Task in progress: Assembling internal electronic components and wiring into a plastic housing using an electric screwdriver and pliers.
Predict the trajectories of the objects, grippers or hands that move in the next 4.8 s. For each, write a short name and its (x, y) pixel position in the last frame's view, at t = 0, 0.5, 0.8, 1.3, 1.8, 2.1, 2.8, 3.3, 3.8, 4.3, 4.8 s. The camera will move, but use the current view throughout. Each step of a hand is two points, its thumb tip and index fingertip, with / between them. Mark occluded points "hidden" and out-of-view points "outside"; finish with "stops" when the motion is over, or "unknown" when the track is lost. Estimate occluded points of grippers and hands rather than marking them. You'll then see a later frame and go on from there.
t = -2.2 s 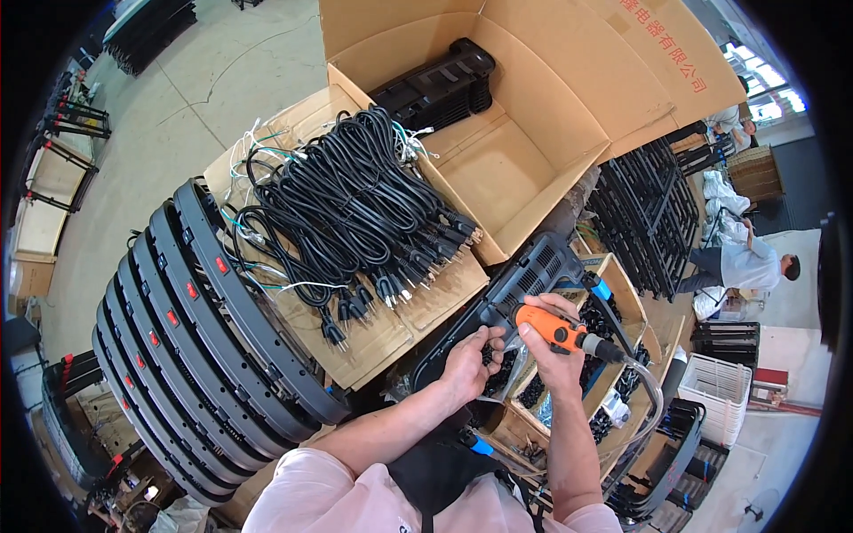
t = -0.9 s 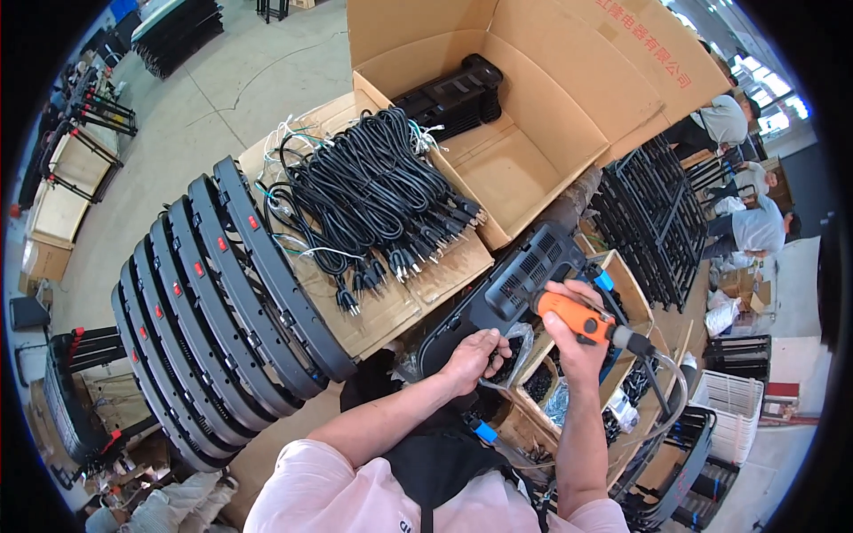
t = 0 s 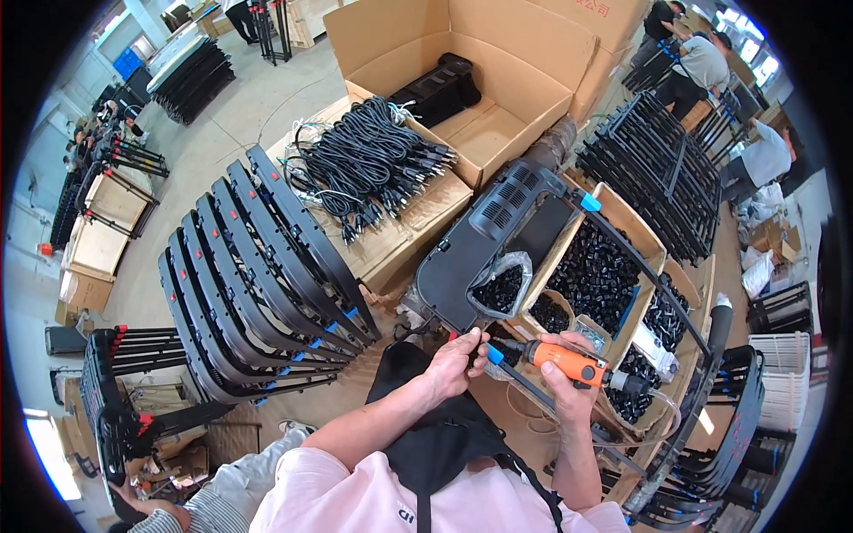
orange electric screwdriver: (569, 364) (569, 366) (552, 363) (536, 369) (521, 385) (519, 370) (505, 356) (488, 352) (495, 346) (487, 348) (468, 322)
handful of small black screws: (473, 354) (468, 356) (465, 356) (459, 358) (459, 375) hidden hidden hidden hidden hidden hidden
left hand: (475, 330)/(488, 338) (486, 330)/(495, 341) (476, 325)/(485, 336) (468, 333)/(472, 345) (466, 351)/(474, 363) (459, 345)/(468, 356) (459, 333)/(480, 313) (439, 301)/(443, 314) (438, 330)/(442, 339) (442, 319)/(452, 326) (443, 331)/(454, 336)
right hand: (546, 367)/(567, 334) (545, 367)/(568, 336) (530, 366)/(553, 335) (511, 370)/(535, 338) (495, 384)/(519, 357) (494, 368)/(517, 341) (480, 358)/(499, 328) (466, 353)/(475, 333) (471, 350)/(481, 324) (462, 351)/(474, 321) (447, 326)/(457, 301)

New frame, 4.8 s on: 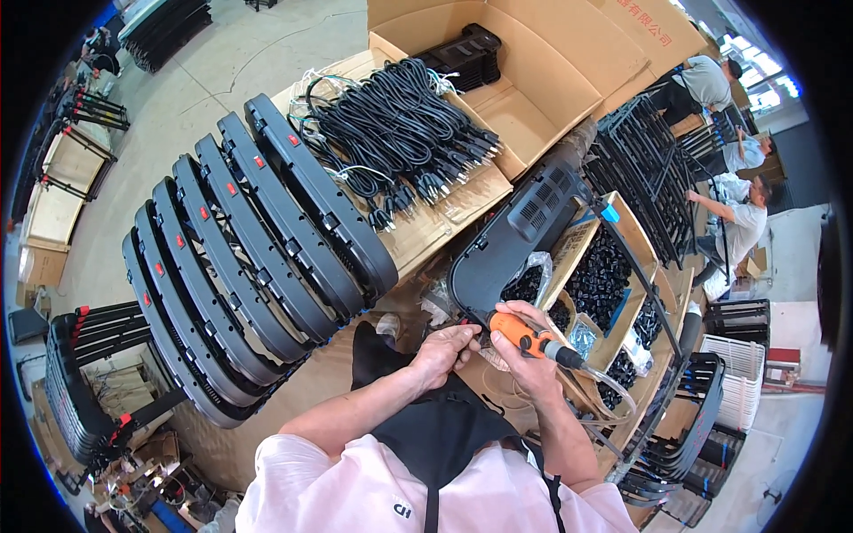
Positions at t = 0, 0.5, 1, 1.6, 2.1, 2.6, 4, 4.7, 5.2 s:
orange electric screwdriver: (520, 334) (509, 329) (533, 326) (535, 279) (505, 256) (508, 255) (645, 197) (624, 192) (638, 190)
handful of small black screws: hidden hidden (459, 325) (472, 310) hidden hidden (562, 257) (564, 245) (574, 218)
left hand: (469, 329)/(479, 334) (461, 322)/(469, 330) (459, 298)/(470, 305) (465, 284)/(481, 295) (469, 297)/(483, 302) (468, 291)/(480, 292) (564, 238)/(574, 245) (570, 224)/(576, 229) (569, 194)/(576, 201)
right hand: (497, 337)/(508, 311) (485, 332)/(492, 311) (504, 330)/(519, 297) (506, 283)/(523, 252) (484, 262)/(490, 242) (488, 265)/(499, 235) (631, 194)/(638, 182) (609, 196)/(613, 186) (623, 190)/(628, 173)

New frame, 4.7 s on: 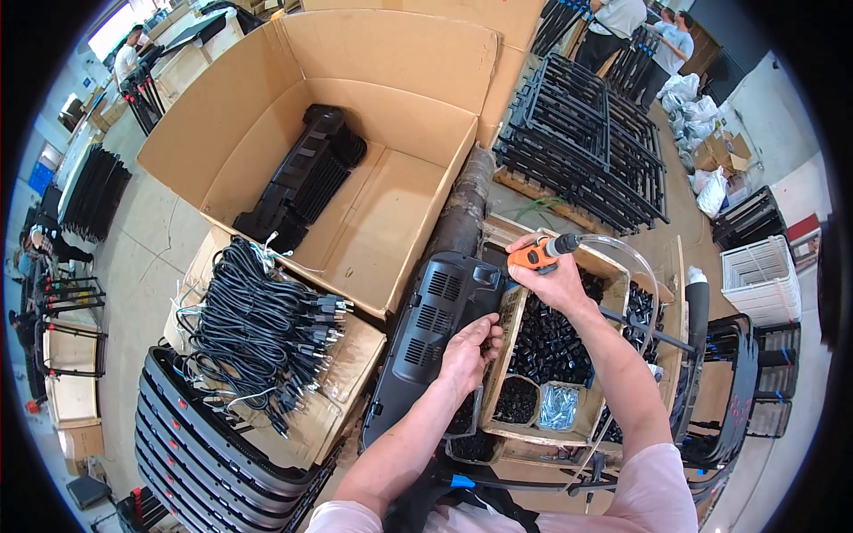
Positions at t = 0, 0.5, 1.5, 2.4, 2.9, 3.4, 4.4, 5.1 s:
orange electric screwdriver: (536, 255) (542, 261) (498, 234) (498, 224) (494, 229) (483, 275) (445, 258) (443, 254)
handful of small black screws: (485, 346) (490, 305) hidden (476, 328) (468, 323) (451, 310) (470, 348) (453, 407)
left hand: (485, 320)/(497, 317) (475, 277)/(487, 281) (481, 301)/(495, 298) (467, 300)/(480, 299) (457, 295)/(470, 294) (432, 284)/(445, 283) (455, 329)/(471, 329) (443, 388)/(460, 389)
right hand: (516, 273)/(518, 254) (519, 277)/(523, 240) (482, 251)/(483, 227) (482, 248)/(481, 224) (479, 250)/(480, 222) (469, 291)/(465, 253) (434, 276)/(431, 248) (430, 276)/(431, 243)

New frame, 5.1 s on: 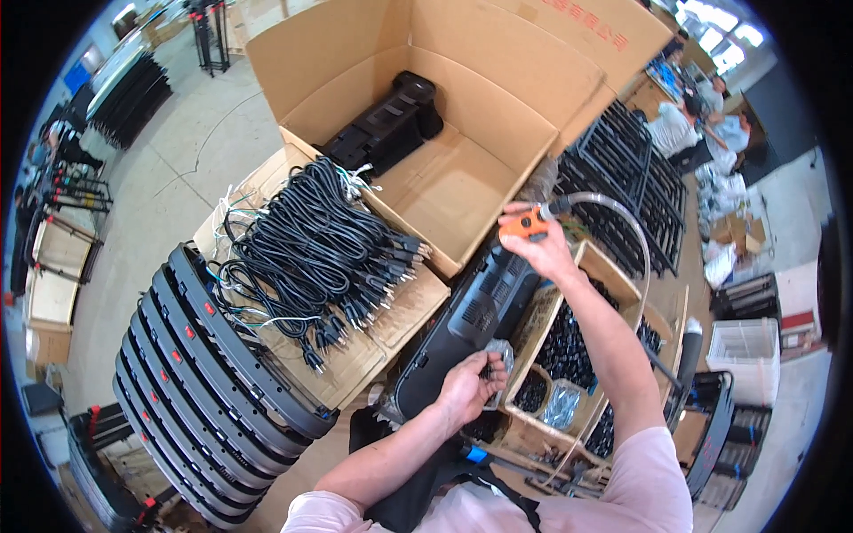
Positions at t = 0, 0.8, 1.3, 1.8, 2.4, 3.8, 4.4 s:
orange electric screwdriver: (526, 223) (626, 520) (535, 494) (519, 432) stops
black vented housing with tube frame: (467, 326) (467, 326) (456, 323) (449, 319) (443, 313) (277, 445) (276, 512)
left hand: (481, 352)/(496, 356) (516, 412)/(511, 416) (512, 452)/(482, 444) (509, 443)/(477, 441) (529, 442)/(513, 435) outside (193, 528)/(186, 519)
right hand: (507, 241)/(511, 214) (607, 516)/(634, 493) (536, 486)/(534, 484) (506, 436)/(498, 436) (619, 292)/(626, 280) unknown

